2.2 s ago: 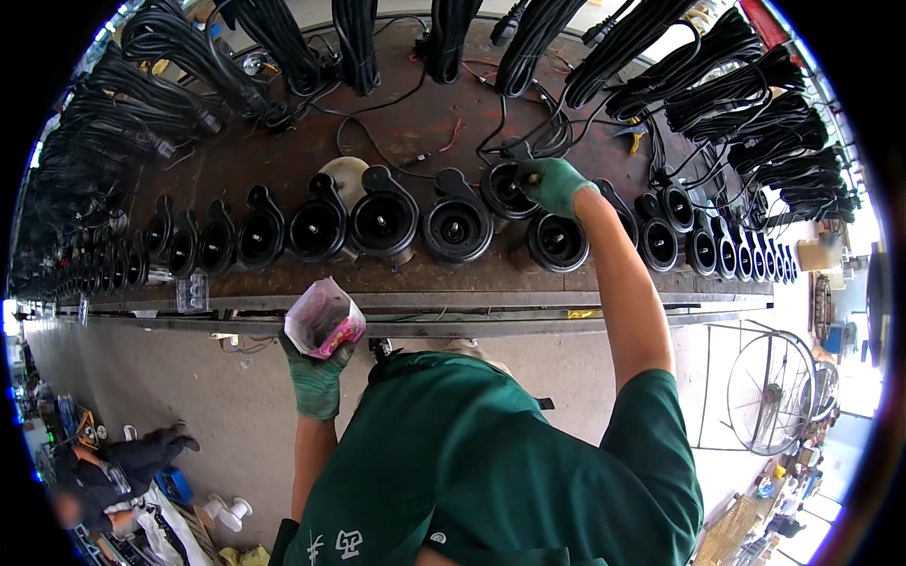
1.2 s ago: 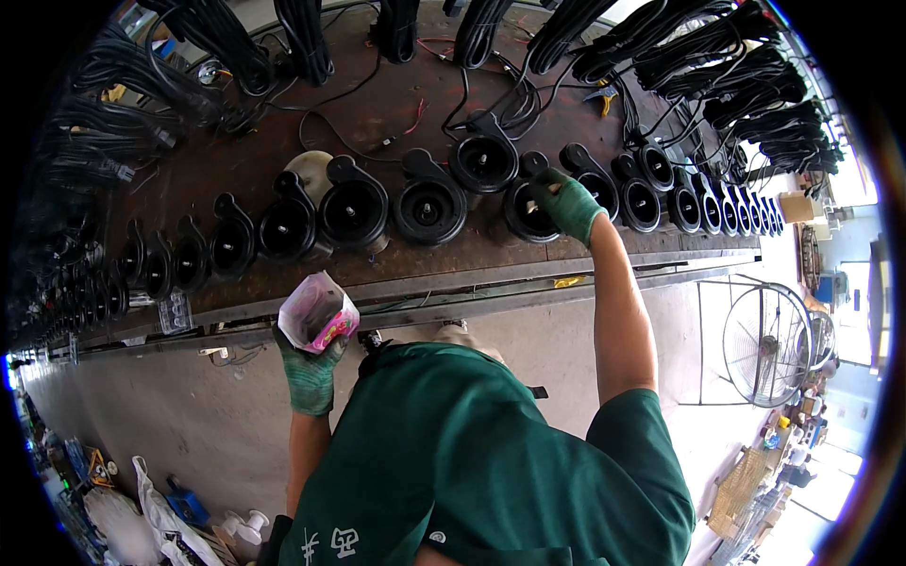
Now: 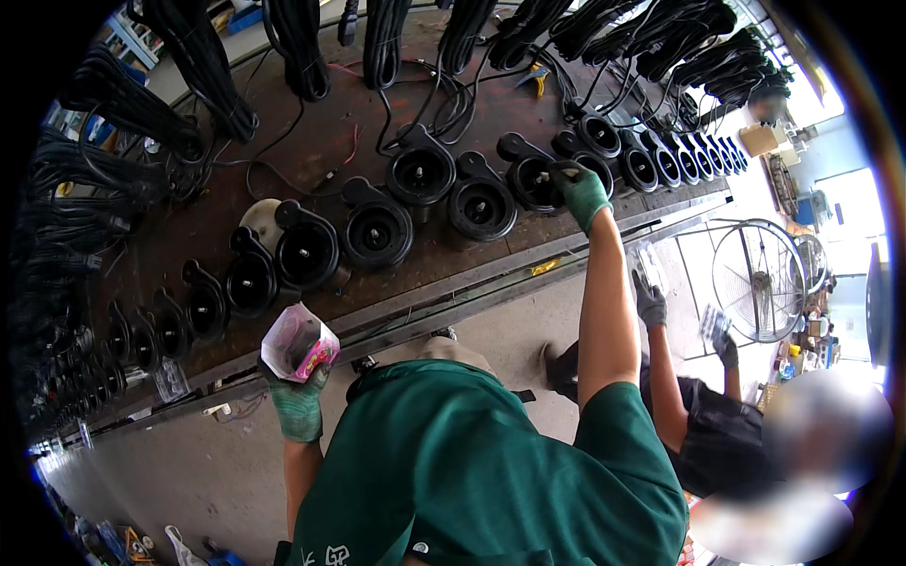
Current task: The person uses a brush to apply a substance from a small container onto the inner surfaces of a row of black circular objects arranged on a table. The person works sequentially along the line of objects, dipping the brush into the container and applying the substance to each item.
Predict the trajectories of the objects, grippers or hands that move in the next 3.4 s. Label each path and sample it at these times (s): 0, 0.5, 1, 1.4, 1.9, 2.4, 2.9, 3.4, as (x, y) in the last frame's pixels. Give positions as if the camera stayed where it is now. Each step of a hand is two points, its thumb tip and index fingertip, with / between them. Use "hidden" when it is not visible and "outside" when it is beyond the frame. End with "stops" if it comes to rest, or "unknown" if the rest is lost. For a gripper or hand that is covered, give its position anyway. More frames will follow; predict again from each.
pink and white plastic container: (299, 342) (305, 348) (334, 341) (419, 294) (465, 295) (441, 281) (459, 236) (477, 235)
small wooden-handled brush: (559, 174) (551, 169) (556, 168) (569, 216) (511, 286) (532, 278) (547, 234) (616, 182)
left hand: (334, 361)/(288, 318) (344, 367)/(293, 327) (371, 359)/(320, 323) (437, 322)/(390, 279) (470, 323)/(441, 273) (453, 316)/(412, 265) (489, 269)/(446, 223) (512, 255)/(464, 218)
right hand: (550, 171)/(549, 172) (537, 179)/(537, 175) (557, 176)/(546, 170) (599, 228)/(590, 209) (526, 295)/(521, 281) (564, 283)/(553, 269) (582, 228)/(568, 223) (625, 181)/(622, 179)

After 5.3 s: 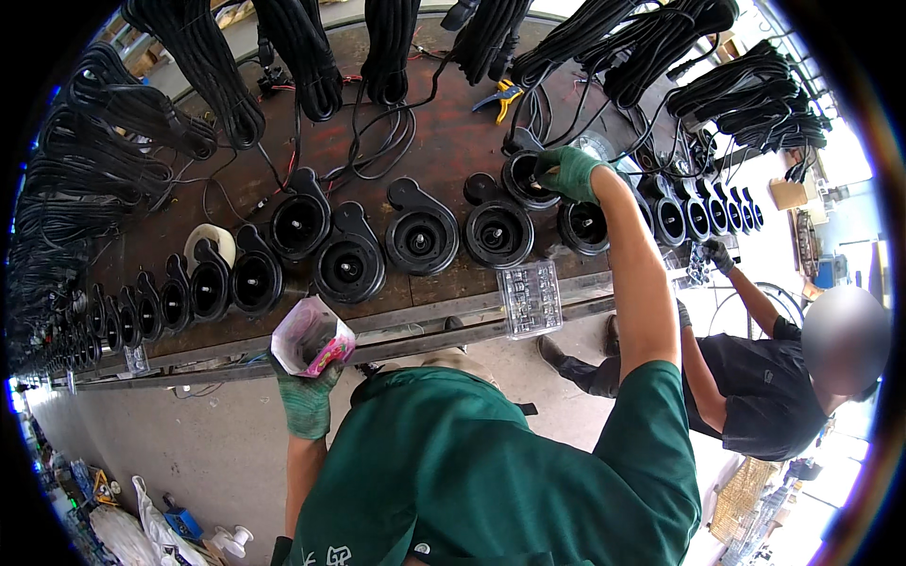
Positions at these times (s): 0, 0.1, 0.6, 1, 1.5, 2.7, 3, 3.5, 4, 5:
pink and white plastic container: (311, 337) (312, 336) (367, 318) (373, 318) (383, 313) (415, 277) (411, 294) (397, 299) (375, 318) (420, 324)
small wooden-handled brush: (548, 171) (548, 172) (481, 256) (403, 319) (420, 313) (605, 226) (590, 215) (624, 220) (648, 225) (696, 219)
left hand: (350, 355)/(302, 315) (351, 359)/(305, 313) (378, 343)/(333, 302) (384, 345)/(342, 298) (394, 339)/(352, 289) (445, 312)/(407, 255) (443, 325)/(401, 274) (426, 329)/(394, 271) (406, 345)/(373, 291) (455, 343)/(407, 294)
right hand: (544, 181)/(539, 176) (551, 177)/(544, 172) (519, 268)/(504, 247) (421, 329)/(404, 309) (444, 321)/(431, 305) (605, 229)/(601, 223) (581, 213)/(577, 209) (631, 225)/(629, 219) (648, 219)/(645, 219) (703, 215)/(699, 214)

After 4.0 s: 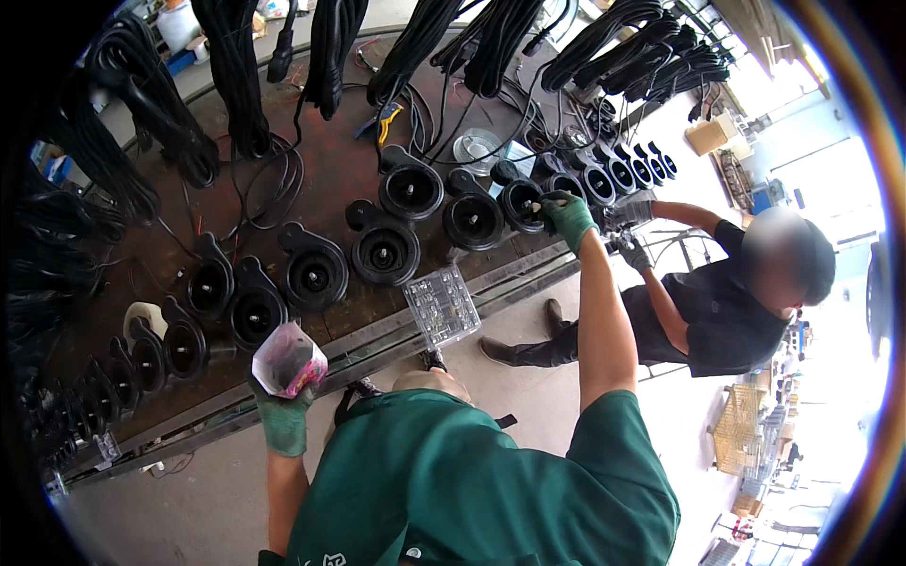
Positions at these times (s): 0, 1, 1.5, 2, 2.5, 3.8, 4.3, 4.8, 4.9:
pink and white plastic container: (289, 361) (327, 357) (340, 353) (347, 350) (363, 341) (369, 342) (386, 337) (398, 343) (404, 342)
small wooden-handled brush: (545, 204) (595, 184) (566, 186) (570, 189) (610, 189) (625, 179) (611, 175) (620, 171) (623, 165)
left hand: (323, 379)/(282, 336) (364, 368)/(310, 332) (377, 363)/(324, 329) (386, 365)/(327, 326) (399, 354)/(349, 315) (407, 357)/(343, 327) (422, 347)/(367, 316) (435, 355)/(374, 320) (440, 352)/(385, 320)
right hand: (543, 198)/(540, 199) (601, 178)/(597, 178) (562, 168)/(559, 180) (563, 192)/(562, 190) (613, 181)/(612, 187) (626, 172)/(631, 177) (608, 168)/(610, 172) (615, 171)/(612, 166) (620, 163)/(617, 158)

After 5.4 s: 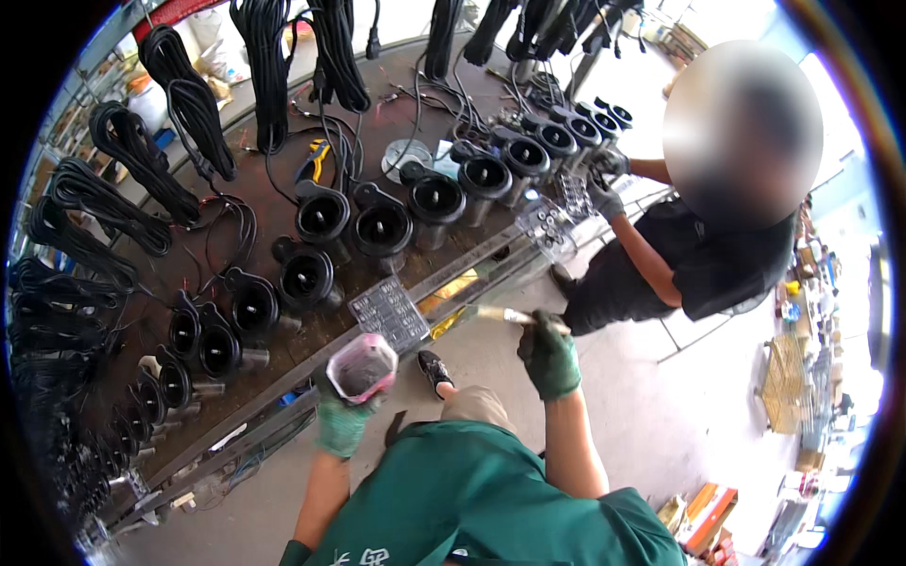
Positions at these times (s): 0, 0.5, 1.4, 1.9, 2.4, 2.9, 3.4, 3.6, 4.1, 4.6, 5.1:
pink and white plastic container: (362, 369) (498, 431) (701, 402) (730, 362) (724, 321) (707, 275) (670, 206) (652, 189) (636, 170) (623, 164) (616, 177)
small wooden-handled brush: (518, 317) (601, 434) (730, 414) (748, 373) (756, 330) (736, 268) (686, 199) (663, 143) (620, 120) (617, 118) (627, 102)
left hand: (390, 392)/(353, 350) (498, 458)/(484, 413) (691, 420)/(709, 386) (721, 378)/(736, 345) (718, 338)/(726, 307) (712, 291)/(702, 267) (682, 224)/(661, 200) (669, 203)/(641, 184) (655, 174)/(620, 167) (641, 170)/(609, 159) (636, 181)/(601, 172)
right hand: (546, 320)/(533, 315) (632, 442)/(621, 429) (730, 417)/(731, 411) (749, 375)/(750, 372) (759, 333)/(757, 330) (744, 265)/(737, 265) (695, 192)/(688, 194) (676, 142)/(669, 141) (620, 120)/(617, 121) (618, 121)/(611, 122) (632, 100)/(626, 98)

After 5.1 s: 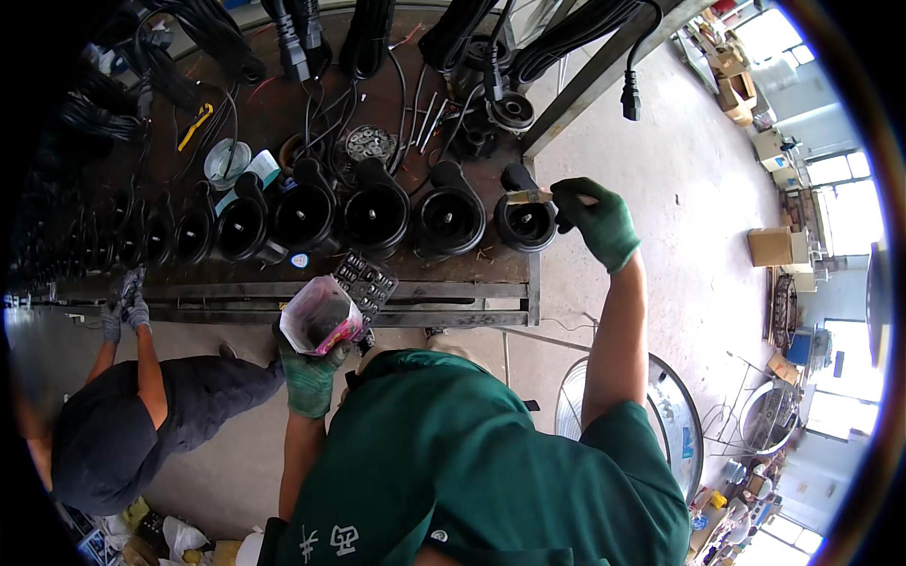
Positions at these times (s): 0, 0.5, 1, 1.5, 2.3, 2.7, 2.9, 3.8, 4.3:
pink and white plastic container: (320, 316) (306, 324) (305, 325) (305, 324) (288, 321) (296, 317) (294, 319) (279, 322) (305, 319)
small wooden-handled brush: (548, 197) (478, 208) (470, 209) (421, 200) (400, 206) (404, 195) (362, 182) (333, 198) (302, 319)
left hand: (352, 343)/(313, 293) (340, 348)/(300, 302) (341, 353)/(293, 308) (335, 350)/(287, 314) (314, 350)/(271, 312) (319, 347)/(277, 309) (318, 347)/(274, 313) (297, 349)/(256, 317) (322, 349)/(282, 298)
right hand: (560, 198)/(554, 189) (464, 209)/(468, 207) (462, 219)/(452, 206) (433, 198)/(427, 189) (388, 214)/(386, 204) (407, 202)/(396, 196) (372, 185)/(365, 173) (331, 209)/(336, 201) (324, 340)/(302, 321)

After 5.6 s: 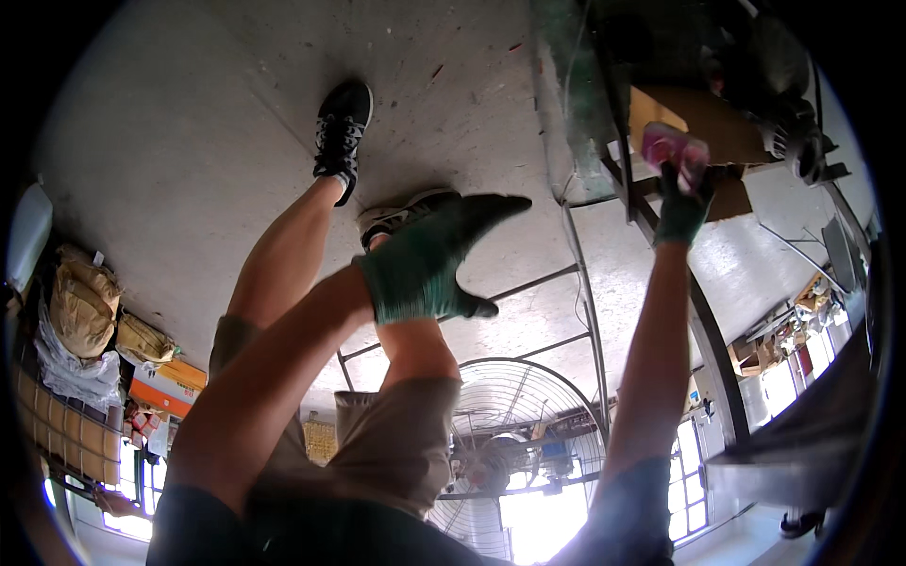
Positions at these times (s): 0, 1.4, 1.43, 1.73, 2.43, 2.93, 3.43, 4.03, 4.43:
left hand: (486, 316)/(533, 207) outside outside (116, 496)/(105, 456) (39, 325)/(33, 315) unknown
right hand: (664, 171)/(697, 167) (528, 327)/(525, 330) (532, 318)/(531, 316) (569, 270)/(560, 268) (146, 81)/(182, 77) unknown

